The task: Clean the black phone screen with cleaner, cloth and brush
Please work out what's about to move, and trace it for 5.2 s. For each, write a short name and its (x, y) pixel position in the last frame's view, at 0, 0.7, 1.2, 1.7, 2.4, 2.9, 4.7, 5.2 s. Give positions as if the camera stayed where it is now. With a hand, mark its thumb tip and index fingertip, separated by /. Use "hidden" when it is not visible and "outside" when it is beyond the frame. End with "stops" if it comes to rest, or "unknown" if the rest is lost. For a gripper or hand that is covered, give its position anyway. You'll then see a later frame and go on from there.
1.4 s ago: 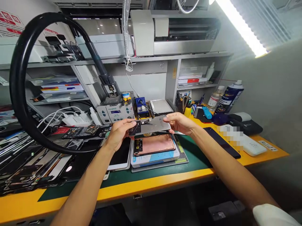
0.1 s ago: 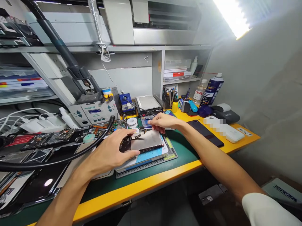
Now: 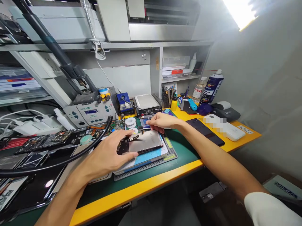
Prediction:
black phone screen with silver back: (141, 143) (141, 144) (142, 144) (142, 144) (142, 143) (140, 140) (141, 139) (131, 153)
left hand: (137, 152)/(134, 132) (136, 153)/(136, 133) (135, 151)/(132, 132) (135, 152)/(132, 131) (136, 153)/(133, 134) (136, 148)/(132, 131) (132, 161)/(132, 141) (118, 194)/(126, 157)
right hand: (143, 124)/(153, 130) (147, 125)/(154, 128) (153, 123)/(155, 124) (151, 127)/(156, 129) (148, 126)/(153, 129) (148, 123)/(151, 127) (141, 125)/(138, 123) (141, 126)/(133, 130)

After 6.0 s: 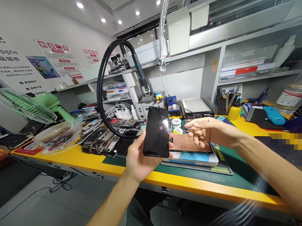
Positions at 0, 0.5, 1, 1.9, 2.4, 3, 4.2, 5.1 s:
black phone screen with silver back: (157, 132) (155, 127) (154, 129) (190, 95) (188, 96) (183, 100) (185, 100) (188, 103)
left hand: (147, 130)/(167, 130) (144, 126)/(163, 123) (144, 126)/(160, 123) (180, 94)/(200, 93) (175, 99)/(198, 96) (173, 98)/(188, 93) (172, 101)/(203, 99) (176, 105)/(205, 105)
right hand: (193, 124)/(185, 128) (190, 130)/(193, 135) (189, 129)/(195, 134) (200, 114)/(197, 104) (196, 125)/(194, 110) (197, 122)/(205, 100) (202, 129)/(202, 132) (200, 135)/(196, 139)

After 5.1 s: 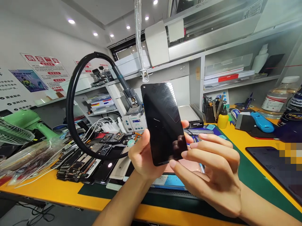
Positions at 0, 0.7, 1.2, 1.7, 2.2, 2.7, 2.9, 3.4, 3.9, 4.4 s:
black phone screen with silver back: (163, 123) (166, 123) (161, 112) (157, 114) (160, 118) (160, 118) (160, 114) (146, 128) (147, 128) (150, 131)
left hand: (147, 128)/(183, 124) (150, 127)/(184, 124) (163, 124)/(158, 112) (161, 122)/(157, 115) (163, 122)/(160, 118) (162, 122)/(160, 117) (164, 125)/(162, 122) (138, 117)/(164, 114) (141, 118)/(167, 113) (146, 120)/(167, 117)
right hand: (179, 163)/(174, 171) (180, 163)/(168, 168) (180, 141)/(178, 137) (177, 135)/(177, 136) (176, 136)/(176, 137) (176, 134)/(177, 136) (176, 137)/(175, 137) (171, 159)/(164, 157) (164, 161)/(176, 186) (162, 160)/(168, 184)

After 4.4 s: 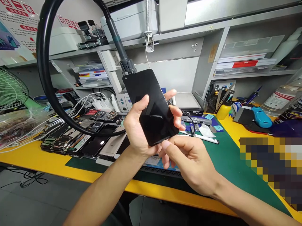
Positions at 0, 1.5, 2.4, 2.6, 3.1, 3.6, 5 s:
black phone screen with silver back: (151, 107) (151, 107) (153, 105) (155, 95) (170, 99) (168, 106) (168, 110)
left hand: (149, 93)/(176, 94) (149, 94)/(174, 96) (154, 97)/(178, 98) (130, 87)/(182, 97) (145, 83)/(174, 83) (147, 90)/(184, 96) (146, 90)/(185, 100)
right hand: (162, 142)/(165, 166) (158, 143)/(159, 155) (161, 143)/(160, 152) (162, 140)/(161, 153) (185, 134)/(183, 140) (170, 143)/(170, 150) (171, 149)/(169, 158)

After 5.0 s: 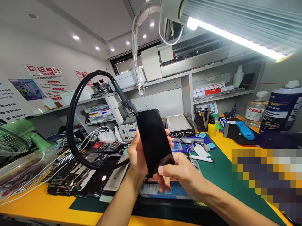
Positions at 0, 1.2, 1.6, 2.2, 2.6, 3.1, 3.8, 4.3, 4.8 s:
black phone screen with silver back: (155, 141) (153, 144) (156, 140) (168, 143) (169, 144) (169, 145) (168, 158) (168, 159) (171, 154)
left hand: (138, 129)/(166, 132) (135, 135)/(162, 129) (154, 148)/(152, 127) (169, 154)/(161, 129) (168, 154)/(163, 132) (169, 154)/(163, 133) (155, 140)/(186, 155) (157, 140)/(187, 154) (159, 142)/(183, 146)
right hand: (160, 173)/(160, 182) (154, 173)/(157, 183) (166, 146)/(165, 142) (185, 128)/(182, 133) (185, 129)/(182, 134) (186, 132)/(182, 134) (193, 141)/(184, 133) (196, 135)/(184, 129) (196, 133)/(188, 133)

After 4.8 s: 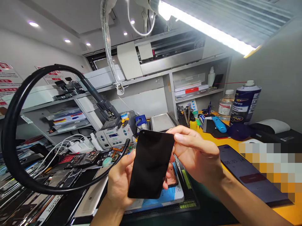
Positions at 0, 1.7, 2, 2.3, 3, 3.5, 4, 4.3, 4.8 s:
black phone screen with copper back: (171, 178) (171, 178) (171, 178) (171, 178) (171, 178) (155, 172) (155, 171) (156, 171) (150, 151)
left hand: (137, 150)/(165, 151) (67, 190)/(63, 186) (68, 192)/(63, 189) (67, 189)/(62, 187) (58, 192)/(52, 198) (136, 205)/(141, 186) (143, 191)/(149, 171) (142, 191)/(149, 169) (139, 176)/(143, 152)
right hand: (177, 136)/(169, 136) (160, 140)/(162, 141) (160, 140)/(162, 141) (160, 140)/(162, 142) (159, 142)/(161, 146) (161, 146)/(161, 145) (163, 146)/(161, 145) (162, 146)/(161, 145) (164, 132)/(162, 137)

